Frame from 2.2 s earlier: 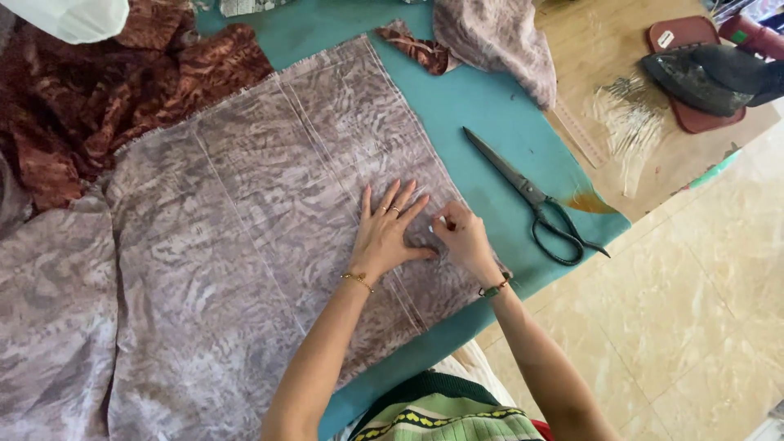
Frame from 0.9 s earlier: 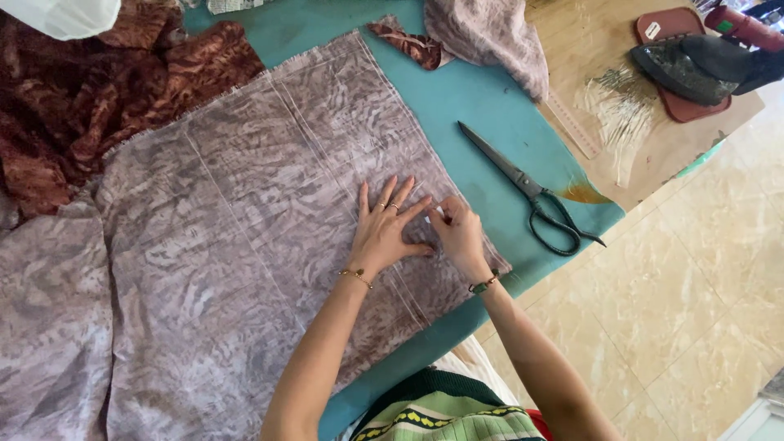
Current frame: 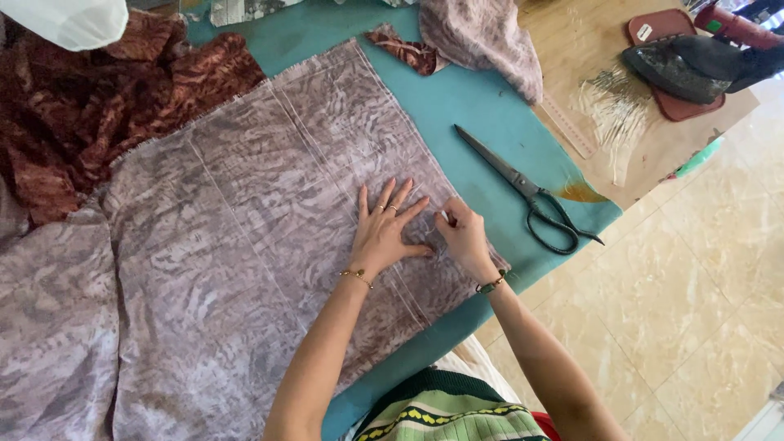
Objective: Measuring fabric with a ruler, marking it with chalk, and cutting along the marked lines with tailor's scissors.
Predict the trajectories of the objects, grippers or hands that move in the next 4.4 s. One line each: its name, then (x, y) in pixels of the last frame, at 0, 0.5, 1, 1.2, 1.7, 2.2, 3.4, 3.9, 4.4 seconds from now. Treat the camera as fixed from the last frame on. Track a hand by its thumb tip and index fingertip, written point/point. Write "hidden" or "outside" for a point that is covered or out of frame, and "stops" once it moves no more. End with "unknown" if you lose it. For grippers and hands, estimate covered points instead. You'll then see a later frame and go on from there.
black tailor's scissors: (524, 187) (524, 187) (524, 187) (524, 187) (509, 201) (533, 279) (512, 295) (512, 294) (508, 288)
white tailor's chalk: (440, 214) (487, 205) (545, 176) (555, 174) stops
left hand: (429, 256)/(429, 198) (432, 254)/(428, 195) (479, 321)/(478, 279) (485, 316)/(477, 280) (481, 308)/(477, 281) (483, 289)/(480, 278) (480, 282)/(479, 274) stops
right hand: (438, 215)/(448, 219) (496, 205)/(494, 206) (553, 177)/(554, 177) (556, 178)/(568, 158) (544, 242)/(544, 207) (570, 319)/(545, 290) (521, 324)/(517, 290) (530, 318)/(515, 291) (519, 310)/(509, 285)

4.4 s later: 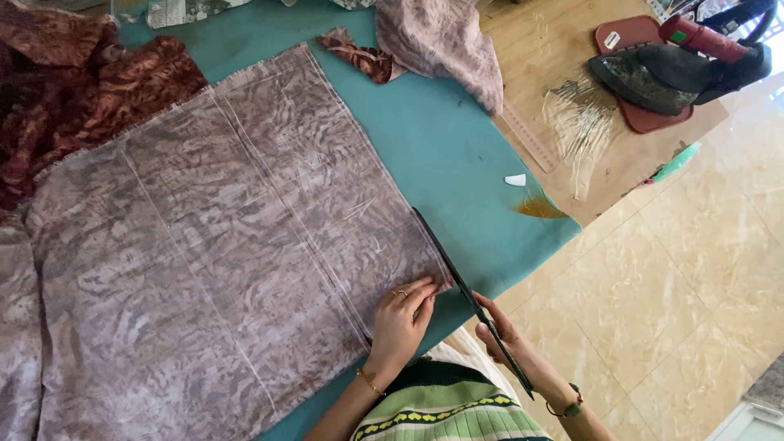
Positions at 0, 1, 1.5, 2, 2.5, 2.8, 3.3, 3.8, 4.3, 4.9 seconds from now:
black tailor's scissors: (470, 299) (418, 218) (406, 202) (409, 199) (402, 188) (401, 186) (393, 176) (421, 177) (446, 215) (427, 219)
left hand: (431, 296)/(433, 287) (400, 315)/(406, 303) (407, 316)/(409, 309) (408, 313)/(413, 309) (409, 315)/(412, 309) (408, 314)/(414, 308) (407, 316)/(412, 305) (413, 300)/(411, 288) (398, 195)/(385, 191) (394, 193)/(388, 198)
right hand: (477, 324)/(471, 297) (430, 239)/(428, 221) (409, 223)/(414, 199) (415, 216)/(419, 200) (403, 205)/(409, 185) (401, 201)/(408, 182) (391, 187)/(400, 173) (424, 192)/(421, 178) (460, 242)/(453, 219) (438, 244)/(435, 219)

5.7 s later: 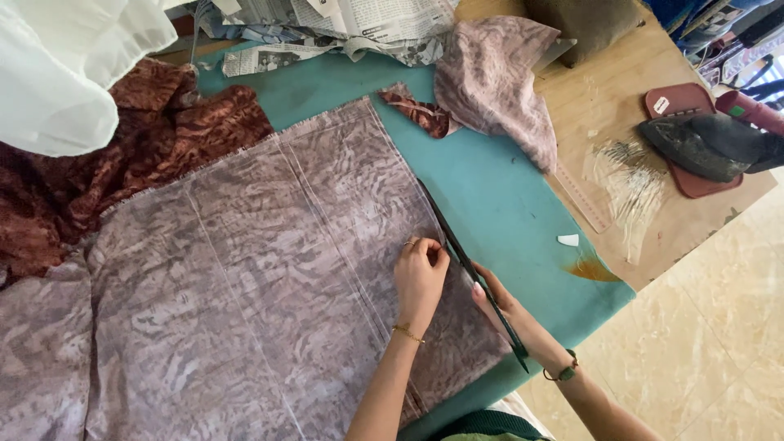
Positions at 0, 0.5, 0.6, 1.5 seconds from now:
black tailor's scissors: (469, 268) (459, 247) (459, 248) (454, 232)
right hand: (473, 291)/(473, 267) (462, 266)/(460, 241) (460, 264)/(459, 240) (456, 244)/(455, 228)

